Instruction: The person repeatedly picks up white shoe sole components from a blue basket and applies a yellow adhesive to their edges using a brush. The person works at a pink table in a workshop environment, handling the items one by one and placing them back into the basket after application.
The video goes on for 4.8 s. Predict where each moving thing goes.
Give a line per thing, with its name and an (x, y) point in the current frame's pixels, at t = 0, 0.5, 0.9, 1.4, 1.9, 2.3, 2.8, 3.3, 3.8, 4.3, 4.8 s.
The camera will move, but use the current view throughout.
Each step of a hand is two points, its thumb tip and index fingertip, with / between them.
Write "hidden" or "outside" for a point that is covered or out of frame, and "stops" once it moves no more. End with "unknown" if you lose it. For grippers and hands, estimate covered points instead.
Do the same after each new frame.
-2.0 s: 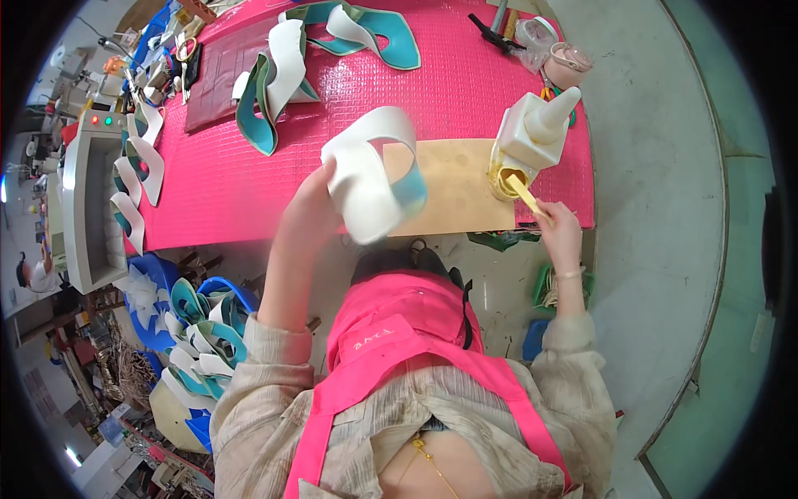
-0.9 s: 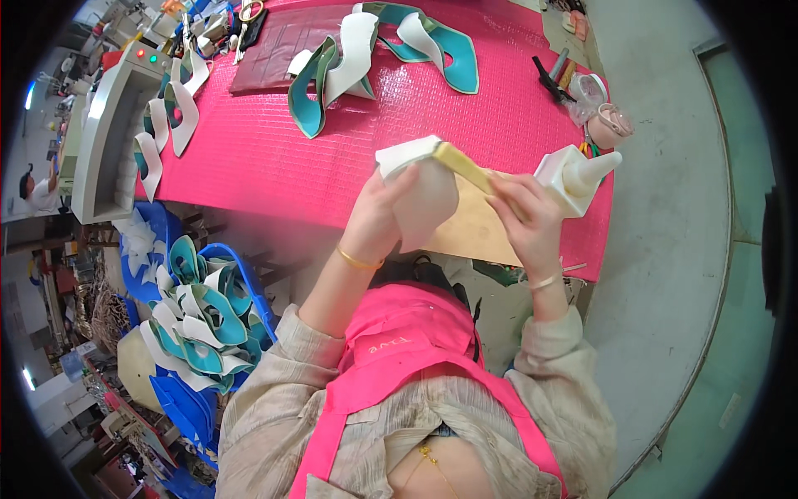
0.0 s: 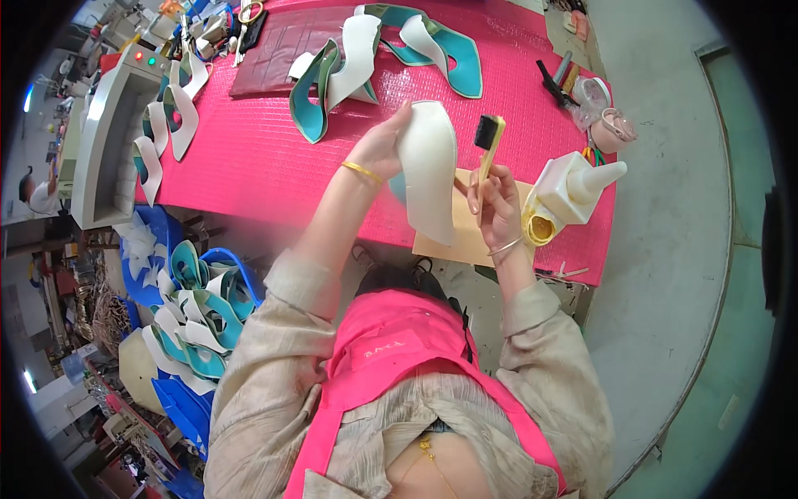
yellow-handled glue brush: (487, 160) (479, 179) (413, 192) (391, 224) (258, 183) (270, 153) (394, 15) (419, 45) (544, 240) (528, 262) (472, 212)
white shoe upper with teal lining: (428, 172) (419, 210) (390, 212) (328, 201) (218, 154) (194, 176) (176, 168) stops
white shoe upper with teal lining: (313, 94) (313, 94) (313, 94) (313, 94) (313, 94) (313, 94) (315, 88) (218, 112) (265, 145) (455, 231) (443, 240)
left hand: (402, 100)/(428, 110) (411, 233)/(427, 220) (372, 213)/(391, 206) (284, 194)/(318, 181) (186, 171)/(204, 156) (171, 187)/(177, 184) (297, 69)/(290, 54) (199, 113)/(206, 91) (234, 150)/(249, 142) (440, 209)/(455, 215) (420, 220)/(438, 223)
right hand: (489, 188)/(485, 168) (483, 189)/(479, 177) (443, 214)/(431, 197) (413, 230)/(404, 214) (277, 181)/(266, 172) (281, 155)/(278, 143) (373, 32)/(390, 22) (403, 60)/(427, 54) (544, 251)/(552, 249) (536, 283)/(540, 275) (478, 227)/(481, 219)

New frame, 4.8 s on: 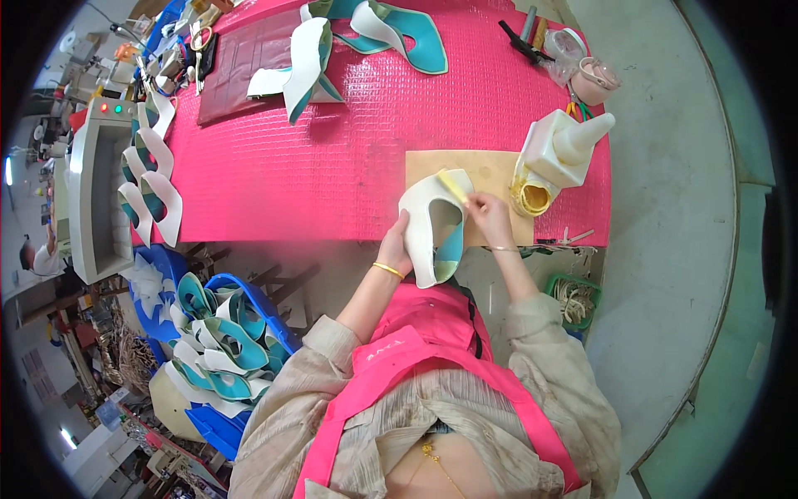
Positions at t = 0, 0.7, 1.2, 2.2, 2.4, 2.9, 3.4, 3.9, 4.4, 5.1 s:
yellow-handled glue brush: (458, 191) (447, 266) (541, 214) (466, 210) (442, 127) (462, 186) (445, 150) (412, 157) (413, 211) (353, 220)
white shoe upper with teal lining: (434, 225) (413, 176) (382, 175) (375, 163) (401, 170) (408, 183) (409, 177) (395, 204) (371, 185) (307, 207)
left hand: (405, 210)/(424, 209) (384, 143)/(406, 155) (375, 182)/(384, 163) (387, 179)/(376, 142) (401, 182)/(395, 144) (371, 145)/(405, 142) (359, 134)/(392, 129) (359, 170)/(374, 163) (335, 166)/(357, 162) (268, 215)/(278, 198)
right hand: (466, 205)/(468, 196) (483, 272)/(476, 260) (549, 233)/(553, 227) (493, 213)/(498, 200) (472, 144)/(470, 133) (481, 197)/(482, 185) (452, 169)/(448, 161) (432, 172)/(433, 160) (431, 221)/(434, 210) (378, 224)/(376, 212)

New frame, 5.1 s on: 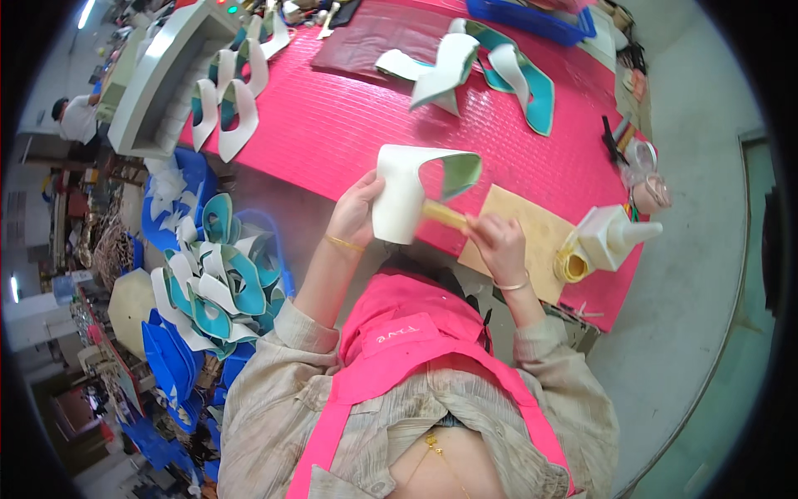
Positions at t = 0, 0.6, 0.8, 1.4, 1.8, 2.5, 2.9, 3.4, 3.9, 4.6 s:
yellow-handled glue brush: (449, 217) (386, 129) (391, 119) (495, 61) (593, 141) (560, 272) (573, 277) (566, 297) (526, 239) (514, 285)
white shoe upper with teal lining: (415, 187) (299, 26) (321, 29) (311, 29) stops
white shoe upper with teal lining: (445, 71) (445, 71) (445, 71) (459, 90) (511, 128) (518, 186) (460, 204) (498, 253) (477, 255) (502, 232)
left hand: (382, 175)/(396, 166) (270, 32)/(275, 23) (296, 41)/(301, 37) (415, 78)/(427, 61) (417, 88)/(426, 81) (491, 198)/(499, 194) (452, 174)/(468, 177) (497, 224)/(506, 231) (467, 229)/(474, 234) (501, 189)/(516, 204)
right hand: (468, 230)/(471, 220) (395, 136)/(398, 129) (399, 126)/(403, 119) (477, 68)/(488, 72) (567, 124)/(581, 131) (549, 267)/(554, 267) (571, 290)/(580, 286) (568, 309)/(573, 305) (529, 254)/(532, 250) (536, 303)/(536, 290)

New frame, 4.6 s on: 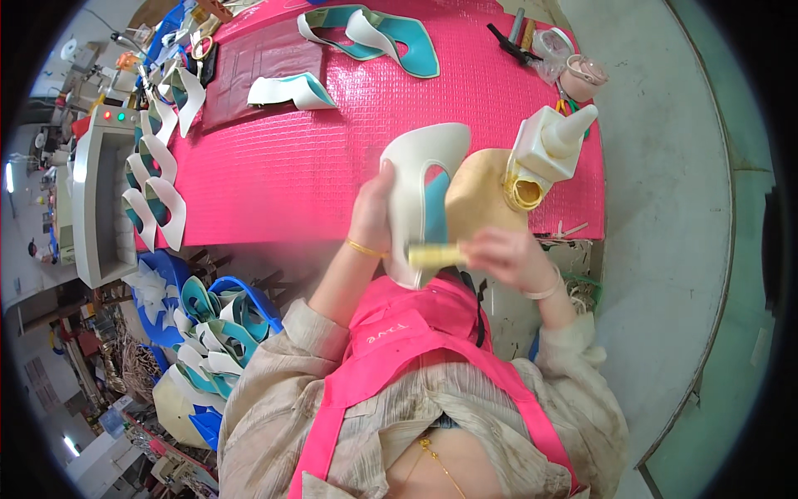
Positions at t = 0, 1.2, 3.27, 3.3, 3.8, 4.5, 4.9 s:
yellow-handled glue brush: (443, 254) (506, 179) (444, 181) (449, 199) (445, 183) (351, 189) (299, 175)
white shoe upper with teal lining: (421, 200) (438, 161) (427, 201) (424, 201) (435, 195) (216, 165) (182, 131)
left hand: (387, 163)/(415, 167) (464, 199)/(430, 141) (382, 155)/(413, 163) (379, 153)/(410, 161) (410, 179)/(429, 176) (206, 178)/(213, 160) (184, 155)/(189, 147)
right hand: (477, 263)/(470, 249) (529, 209)/(531, 192) (475, 197)/(473, 182) (476, 211)/(473, 197) (462, 205)/(464, 194) (374, 194)/(370, 185) (315, 173)/(311, 164)

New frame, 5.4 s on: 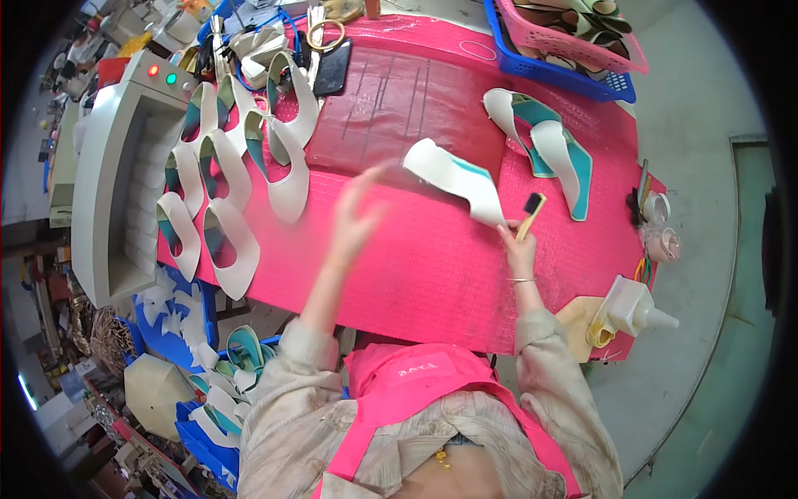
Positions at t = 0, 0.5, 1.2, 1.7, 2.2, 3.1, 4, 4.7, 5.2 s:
yellow-handled glue brush: (530, 217) (599, 297) (606, 400) (611, 404) (583, 335) (597, 348) (481, 329) (544, 382) (580, 370)
white shoe upper with teal lining: (458, 178) (509, 335) (574, 415) (578, 419) (528, 363) (479, 312) (474, 326) (483, 313) (535, 361)
tan rectangular sheet: (575, 328) (575, 328) (575, 328) (564, 327) stops
left hand: (387, 206)/(381, 170) (502, 340)/(512, 329) (528, 303)/(500, 306) (532, 323)/(520, 299) (522, 381)/(521, 366) (464, 308)/(470, 309) (447, 315)/(462, 311) (481, 309)/(498, 301) (549, 381)/(557, 356)
right hand: (500, 230)/(504, 224) (573, 317)/(555, 295) (576, 415)/(578, 413) (581, 418)/(582, 417) (572, 347)/(572, 341) (601, 358)/(602, 356) (496, 335)/(498, 330) (560, 382)/(565, 377) (590, 377)/(597, 369)

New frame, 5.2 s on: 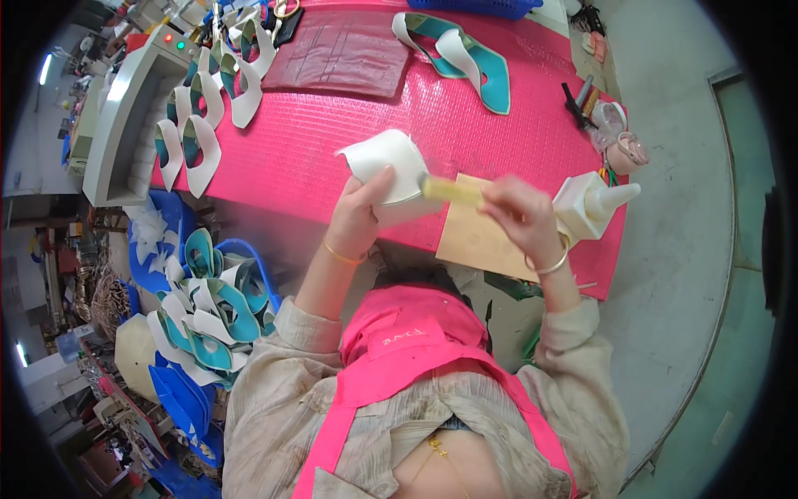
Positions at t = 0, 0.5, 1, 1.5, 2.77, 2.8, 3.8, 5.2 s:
yellow-handled glue brush: (459, 192) (486, 156) (455, 208) (505, 167) (501, 254) (499, 253) (403, 203) (569, 162)
white shoe upper with teal lining: (391, 175) (443, 167) (426, 155) (465, 190) (482, 238) (478, 229) (242, 140) (259, 91)
white shoe upper with teal lining: (476, 69) (476, 69) (476, 69) (476, 69) (476, 69) (476, 69) (476, 69) (500, 156)
left hand: (382, 164)/(403, 151) (412, 159)/(427, 143) (387, 118)/(417, 114) (441, 205)/(451, 195) (447, 204)/(460, 194) (442, 203)/(455, 192) (234, 168)/(238, 164) (522, 128)/(539, 108)
right hand: (483, 210)/(488, 196) (494, 176)/(505, 167) (473, 206)/(477, 201) (510, 177)/(505, 172) (512, 264)/(519, 257) (511, 265)/(517, 258) (416, 210)/(419, 203) (534, 171)/(542, 165)

